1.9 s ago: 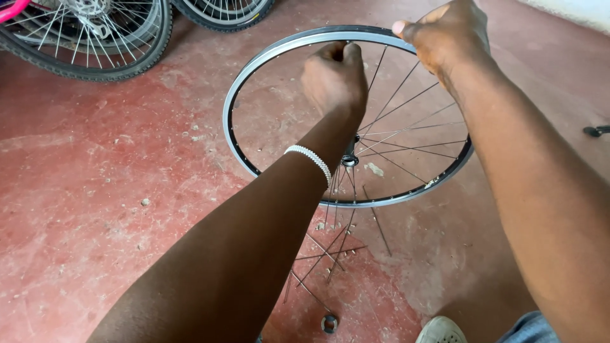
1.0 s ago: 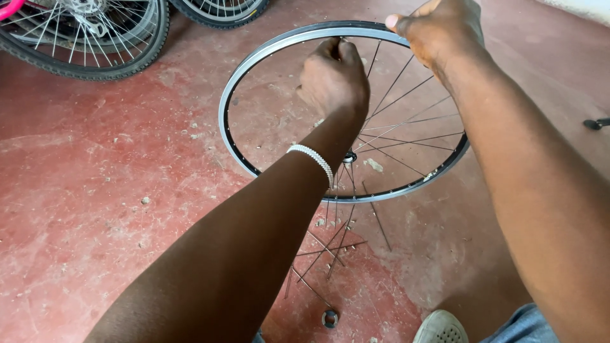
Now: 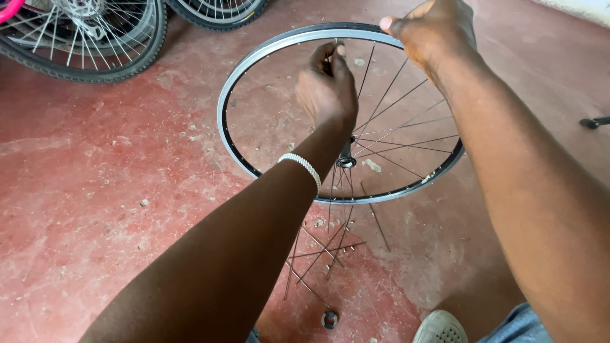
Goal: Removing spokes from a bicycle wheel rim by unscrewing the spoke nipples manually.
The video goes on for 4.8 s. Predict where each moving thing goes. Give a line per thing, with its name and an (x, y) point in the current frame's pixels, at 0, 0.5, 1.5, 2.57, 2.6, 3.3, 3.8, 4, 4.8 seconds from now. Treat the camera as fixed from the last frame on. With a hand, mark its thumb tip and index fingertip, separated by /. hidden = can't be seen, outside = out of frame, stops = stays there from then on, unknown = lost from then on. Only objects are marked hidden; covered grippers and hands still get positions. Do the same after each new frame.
silver and black bicycle wheel: (342, 115) (340, 116) (370, 122) (341, 117) (340, 119) (341, 121) (329, 121) (327, 122) (324, 121)
small metal spoke wrench: hidden hidden hidden (432, 46) (432, 48) (404, 52) (395, 48) (397, 50) (372, 55)
left hand: (337, 53)/(339, 51) (332, 27)/(350, 38) (381, 30)/(410, 49) (331, 30)/(352, 37) (327, 30)/(347, 36) (365, 55)/(361, 50) (344, 56)/(345, 55) (344, 58)/(348, 56) (323, 51)/(315, 62)
right hand: (390, 23)/(404, 32) (375, 18)/(388, 18) (406, 35)/(414, 44) (425, 33)/(397, 24) (426, 36)/(397, 25) (390, 29)/(373, 34) (385, 34)/(360, 33) (381, 33)/(362, 35) (358, 41)/(331, 32)

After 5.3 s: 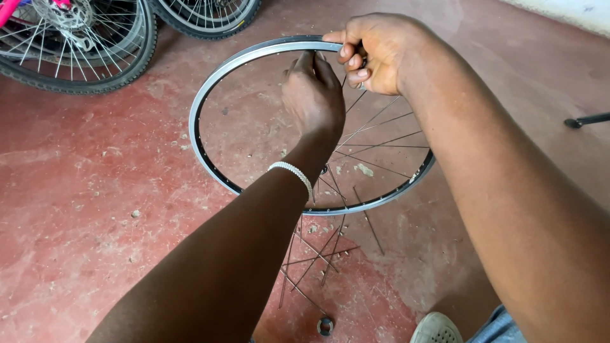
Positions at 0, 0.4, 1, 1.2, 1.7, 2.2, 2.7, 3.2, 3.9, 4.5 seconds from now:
small metal spoke wrench: (363, 59) (358, 60) (355, 63) (355, 65) (347, 65) (354, 63) (353, 66) (353, 64) (352, 68) (351, 72)
left hand: (317, 58)/(323, 73) (312, 55)/(316, 64) (312, 54)/(309, 50) (316, 55)/(311, 56) (305, 59)/(298, 56) (314, 54)/(312, 56) (321, 55)/(328, 50) (318, 49)/(313, 55) (333, 53)/(336, 55) (328, 60)/(330, 53)
right hand: (348, 40)/(326, 40) (345, 42)/(323, 35) (336, 43)/(322, 35) (337, 44)/(323, 35) (327, 44)/(311, 37) (336, 42)/(323, 37) (334, 48)/(329, 33) (335, 44)/(325, 32) (349, 38)/(331, 29) (341, 44)/(325, 31)

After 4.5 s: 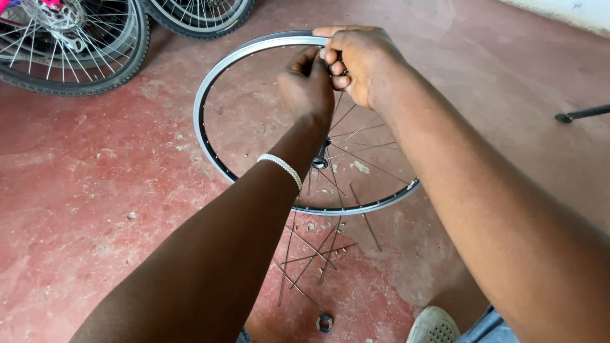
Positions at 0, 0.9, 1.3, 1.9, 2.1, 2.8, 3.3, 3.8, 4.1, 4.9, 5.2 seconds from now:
left hand: (322, 60)/(324, 53) (321, 61)/(326, 58) (322, 55)/(319, 56) (320, 62)/(326, 55) (322, 57)/(324, 60) (317, 56)/(318, 54) (322, 57)/(322, 58) (318, 60)/(316, 56) (321, 64)/(330, 57) (313, 55)/(311, 60) (329, 65)/(316, 72)
right hand: (333, 43)/(317, 31) (335, 42)/(317, 31) (335, 37)/(318, 31) (334, 36)/(318, 31) (335, 37)/(317, 32) (334, 39)/(318, 29) (338, 41)/(321, 30) (335, 44)/(318, 36) (337, 43)/(319, 35) (344, 45)/(323, 36) (353, 53)/(335, 36)

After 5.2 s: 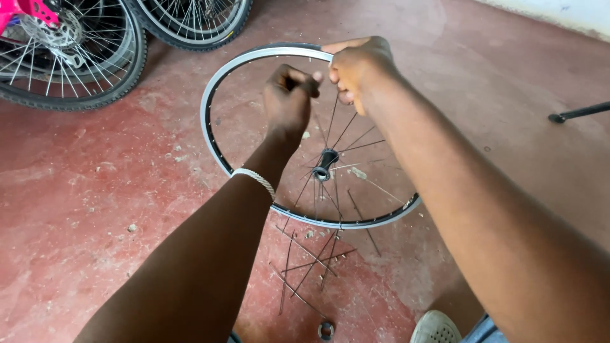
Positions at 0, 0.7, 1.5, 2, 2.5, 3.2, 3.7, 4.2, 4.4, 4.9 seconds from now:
silver and black bicycle wheel: (315, 136) (317, 139) (323, 143) (323, 141) (326, 141) (322, 144) (312, 143) (302, 141) (297, 137) (319, 134)
left hand: (319, 78)/(307, 84) (310, 52)/(324, 59) (337, 60)/(352, 64) (338, 61)/(355, 64) (337, 61)/(354, 63) (318, 60)/(334, 66) (337, 68)/(340, 79) (315, 81)/(319, 84) (297, 73)/(309, 78) (278, 74)/(281, 77)
right hand: (341, 67)/(323, 51) (353, 47)/(344, 55) (364, 59)/(378, 56) (359, 57)/(369, 68) (369, 60)/(375, 67) (362, 41)/(362, 47) (371, 27)/(360, 49) (357, 55)/(364, 62) (353, 98)/(375, 110) (341, 78)/(358, 75)

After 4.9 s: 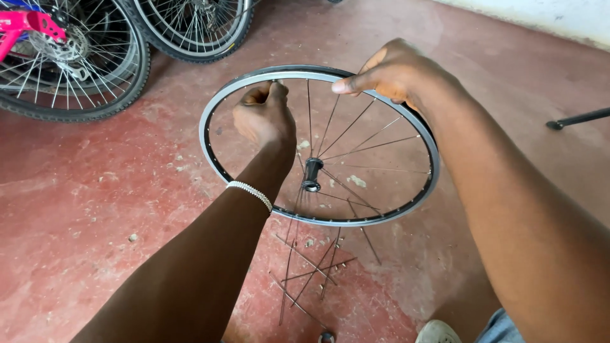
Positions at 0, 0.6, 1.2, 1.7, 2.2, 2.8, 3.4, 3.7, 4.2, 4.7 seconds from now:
left hand: (278, 89)/(282, 92) (276, 87)/(282, 87) (280, 90)/(272, 91) (280, 88)/(282, 90) (279, 84)/(281, 82) (280, 86)/(268, 90) (279, 88)/(277, 89) (274, 90)/(265, 94) (272, 88)/(278, 90) (284, 86)/(280, 95)

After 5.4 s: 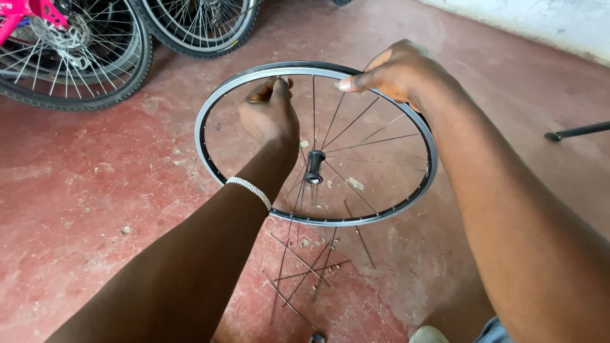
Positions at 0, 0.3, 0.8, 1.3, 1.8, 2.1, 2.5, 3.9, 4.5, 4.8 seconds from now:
silver and black bicycle wheel: (316, 144) (314, 145) (317, 142) (318, 145) (320, 144) (331, 149) (325, 151) (333, 151) (309, 145) (300, 143)
left hand: (281, 84)/(291, 86) (268, 84)/(270, 82) (284, 82)/(287, 83) (285, 85)/(284, 79) (279, 60)/(290, 71) (320, 67)/(336, 76) (323, 67)/(340, 81) (322, 71)/(335, 78) (242, 72)/(264, 75) (222, 73)/(245, 79)
right hand: (346, 91)/(361, 82) (340, 92)/(357, 81) (345, 88)/(361, 79) (343, 91)/(362, 83) (350, 80)/(369, 74) (336, 67)/(346, 65) (353, 67)/(358, 61) (348, 70)/(355, 71) (383, 51)/(371, 57) (361, 87)/(368, 72)

